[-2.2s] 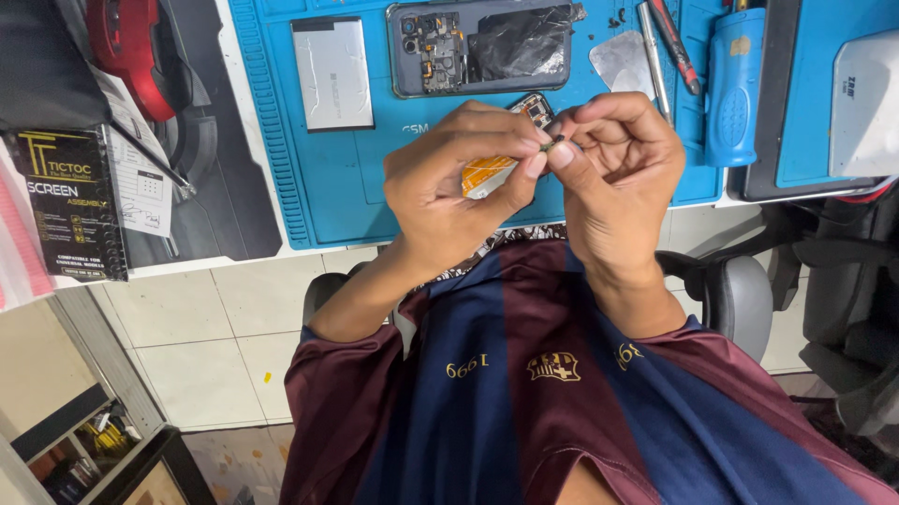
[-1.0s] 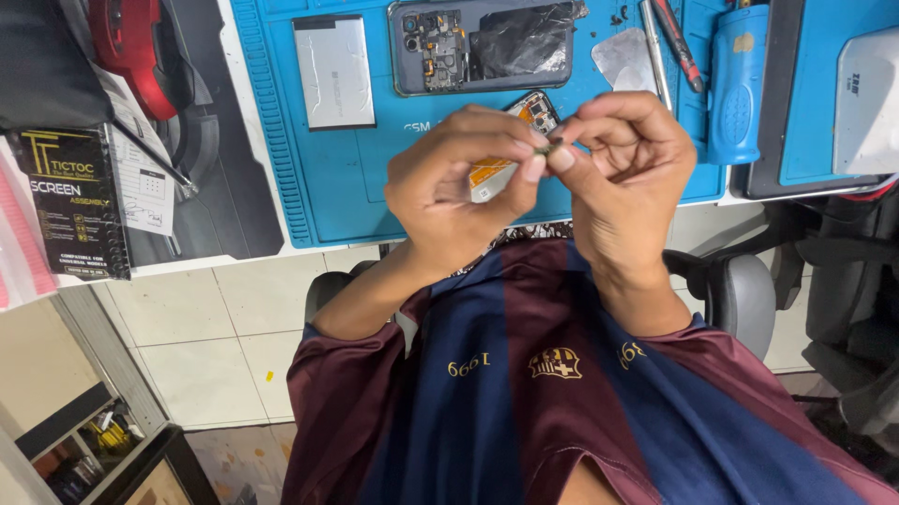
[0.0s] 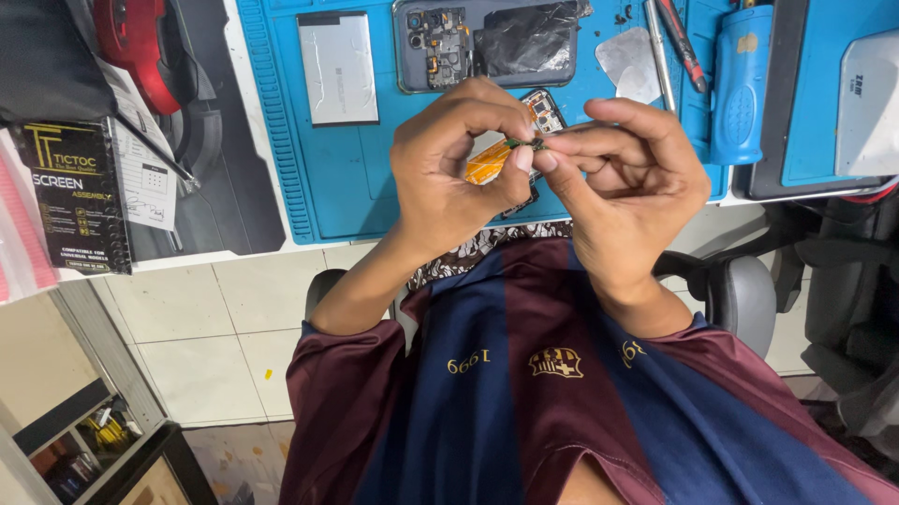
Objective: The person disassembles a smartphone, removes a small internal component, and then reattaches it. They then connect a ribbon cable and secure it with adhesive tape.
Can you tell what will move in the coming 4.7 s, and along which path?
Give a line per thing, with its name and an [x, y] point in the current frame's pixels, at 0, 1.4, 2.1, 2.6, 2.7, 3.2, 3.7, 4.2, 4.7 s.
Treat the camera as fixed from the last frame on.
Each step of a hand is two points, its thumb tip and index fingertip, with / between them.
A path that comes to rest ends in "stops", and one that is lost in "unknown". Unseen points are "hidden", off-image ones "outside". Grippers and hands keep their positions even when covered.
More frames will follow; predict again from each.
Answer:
open smartphone chassis with orange ribbon cable: [486, 160] [486, 160] [486, 160] [486, 160] [509, 156] [510, 165] [546, 193] [549, 214] [551, 214]
small green circuit board: [535, 143] [534, 135] [585, 109] [557, 136] [558, 134] [552, 113] [565, 110] [568, 124] [573, 127]
left hand: [535, 150]/[523, 131] [533, 142]/[522, 131] [528, 197]/[491, 78] [510, 199]/[486, 83] [518, 200]/[488, 105] [514, 119]/[500, 89] [526, 108]/[534, 49] [536, 127]/[543, 87] [550, 141]/[549, 88]
right hand: [548, 151]/[595, 108] [542, 141]/[550, 122] [598, 115]/[609, 109] [560, 153]/[568, 140] [563, 149]/[570, 139] [557, 133]/[568, 123] [587, 127]/[583, 114] [609, 142]/[586, 131] [617, 146]/[583, 127]

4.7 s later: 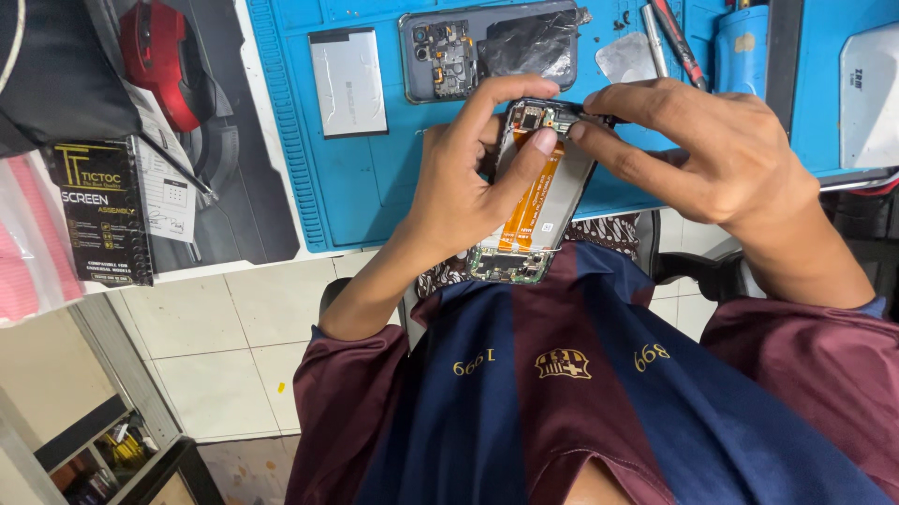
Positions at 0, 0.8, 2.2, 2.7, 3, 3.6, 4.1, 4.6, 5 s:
open smartphone chassis with orange ribbon cable: [534, 192] [539, 195] [543, 208] [548, 205] [548, 202] [558, 201] [558, 200] [555, 201] [550, 198]
small green circuit board: [565, 121] [573, 127] [570, 144] [573, 147] [571, 144] [575, 142] [570, 145] stops
left hand: [547, 136]/[543, 86] [550, 135]/[547, 98] [551, 143]/[541, 124] [567, 147]/[559, 135] [562, 141]/[547, 133] [566, 161]/[563, 127] [567, 161]/[558, 140] [565, 161]/[550, 147] [561, 157]/[539, 153]
right hand: [609, 137]/[573, 120] [583, 144]/[591, 127] [583, 147]/[592, 121] [588, 150]/[598, 129] [582, 157]/[586, 112] [586, 147]/[594, 115] [583, 155]/[588, 131] [580, 158]/[587, 123] [573, 156]/[579, 124]

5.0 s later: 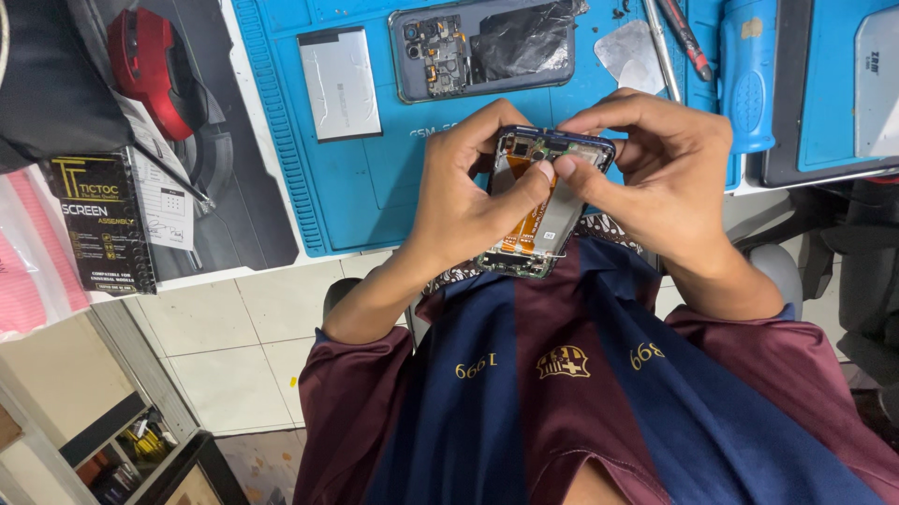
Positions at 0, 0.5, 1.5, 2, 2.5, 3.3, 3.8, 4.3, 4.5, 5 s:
open smartphone chassis with orange ribbon cable: [542, 205] [544, 203] [534, 206] [544, 204] [544, 206] [536, 208] [549, 203] [549, 211] [552, 213] [556, 219]
small green circuit board: [555, 149] [556, 144] [549, 142] [558, 141] [557, 144] [553, 141] [557, 122] [567, 135] [566, 135] [568, 143]
left hand: [551, 164]/[529, 160] [555, 161]/[532, 155] [552, 154]/[527, 152] [556, 154]/[536, 152] [548, 151]/[536, 153] [544, 141]/[523, 154] [531, 135]/[546, 113] [543, 148]/[551, 95] [543, 151]/[547, 88] [549, 159]/[549, 86]
right hand: [564, 162]/[570, 129] [566, 152]/[571, 123] [571, 146]/[573, 111] [576, 139]/[586, 125] [573, 142]/[582, 119] [562, 146]/[569, 118] [568, 138]/[582, 76] [575, 104]/[566, 77] [581, 108]/[579, 95] [578, 133]/[576, 116]

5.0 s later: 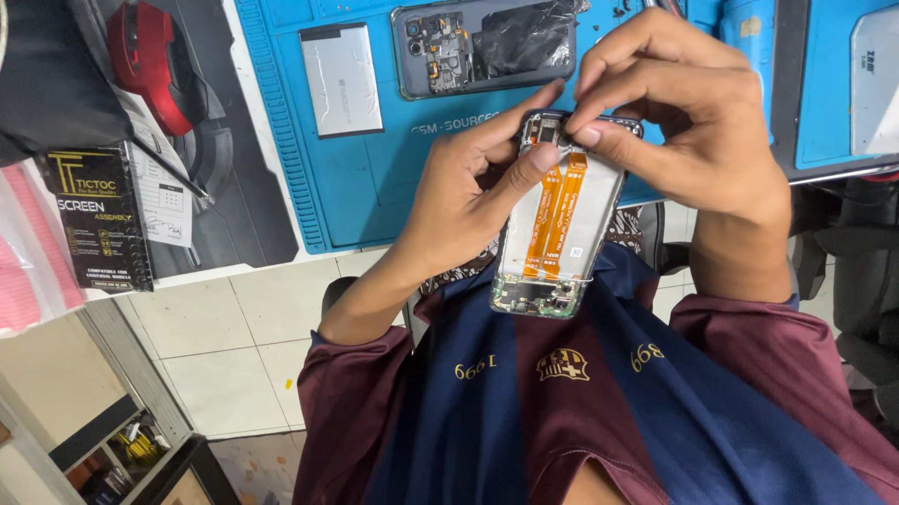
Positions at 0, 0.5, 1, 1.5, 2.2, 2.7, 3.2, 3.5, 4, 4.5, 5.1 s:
open smartphone chassis with orange ribbon cable: [560, 215] [564, 212] [560, 211] [550, 211] [539, 210] [538, 207] [539, 205] [539, 205] [541, 211] [542, 214] [541, 200]
left hand: [554, 153]/[554, 80] [532, 138]/[551, 83] [538, 134]/[552, 87] [557, 154]/[566, 102] [559, 160]/[547, 156] [560, 161]/[547, 153] [560, 151]/[547, 150] [559, 154]/[540, 150] [562, 162]/[553, 142] [563, 164]/[553, 142] [553, 140]/[546, 142]
right hand: [584, 127]/[582, 110] [583, 120]/[587, 103] [588, 113]/[593, 98] [584, 129]/[590, 111] [566, 139]/[578, 117] [565, 137]/[581, 72] [568, 131]/[584, 89] [577, 138]/[580, 118] [574, 148]/[584, 121] [570, 146]/[578, 118] [565, 138]/[570, 110]

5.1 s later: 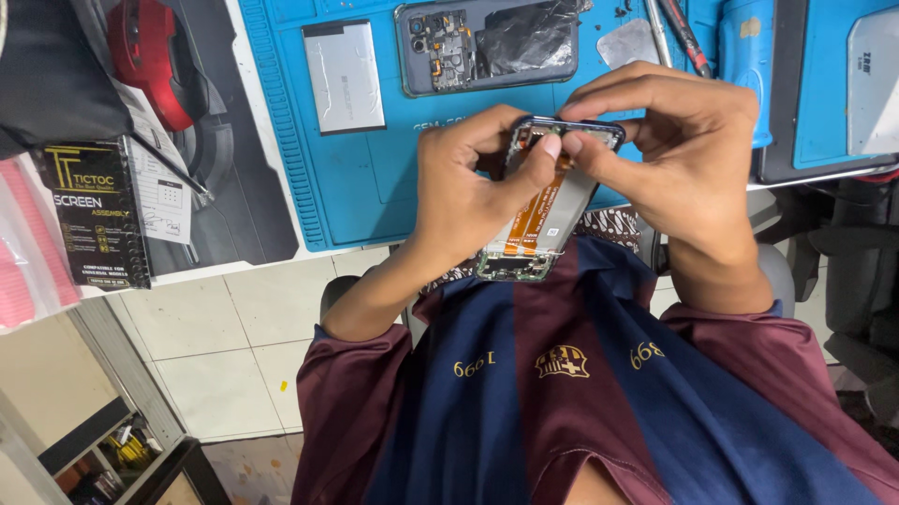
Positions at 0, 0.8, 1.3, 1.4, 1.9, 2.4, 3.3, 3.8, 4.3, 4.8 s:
open smartphone chassis with orange ribbon cable: [542, 201] [535, 177] [541, 173] [539, 173] [543, 177] [541, 182] [544, 185] [542, 187] [541, 192] [540, 197]
small green circuit board: [562, 135] [553, 117] [555, 113] [554, 114] [557, 116] [552, 121] [557, 123] [555, 125] [556, 130] [553, 133]
left hand: [555, 141]/[546, 143] [543, 128]/[534, 120] [550, 127]/[542, 115] [550, 127]/[542, 115] [553, 132]/[549, 117] [555, 140]/[547, 122] [558, 141]/[551, 125] [557, 144]/[552, 122] [556, 148]/[546, 130] [554, 152]/[542, 137]
right hand: [567, 139]/[572, 112] [562, 127]/[564, 91] [563, 124]/[566, 94] [563, 121]/[566, 94] [570, 117]/[575, 89] [567, 116]/[571, 92] [569, 121]/[573, 93] [560, 121]/[570, 95] [555, 126]/[571, 104] [560, 134]/[570, 105]

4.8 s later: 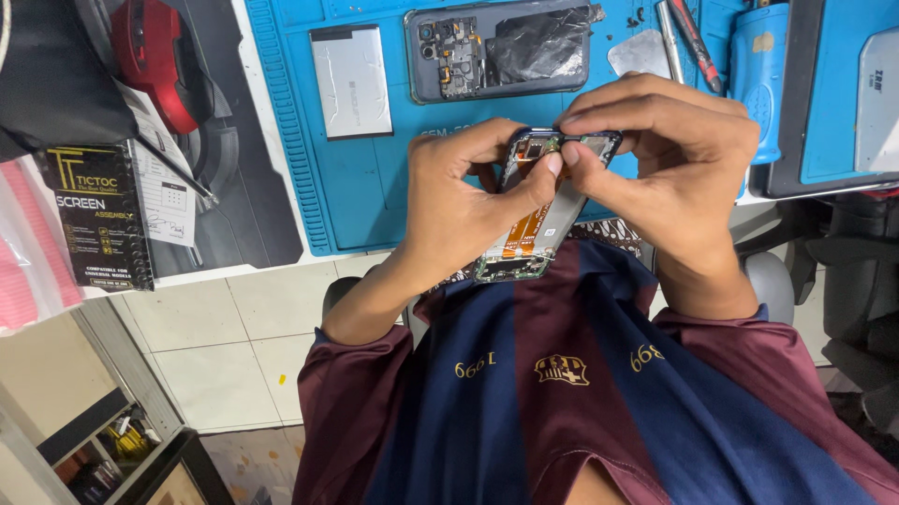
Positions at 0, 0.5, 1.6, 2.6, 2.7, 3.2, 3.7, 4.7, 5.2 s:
open smartphone chassis with orange ribbon cable: [541, 209] [542, 208] [546, 218] [546, 215] [545, 213] [544, 216] [549, 206] [584, 202] [559, 209]
small green circuit board: [556, 144] [561, 143] [566, 151] [561, 147] [559, 146] [560, 152] [565, 137] [618, 122] [629, 132]
left hand: [557, 163]/[545, 148] [559, 164]/[553, 142] [562, 169]/[560, 147] [563, 169]/[560, 141] [562, 167]/[556, 140] [563, 171]/[556, 145] [570, 157]/[563, 130] [614, 146]/[608, 121] [618, 157]/[609, 135]
right hand: [563, 147]/[575, 118] [556, 141]/[579, 118] [580, 147]/[584, 121] [571, 149]/[580, 120] [571, 147]/[579, 118] [573, 146]/[581, 118] [576, 137]/[587, 108] [621, 114]/[646, 100] [640, 132]/[650, 108]

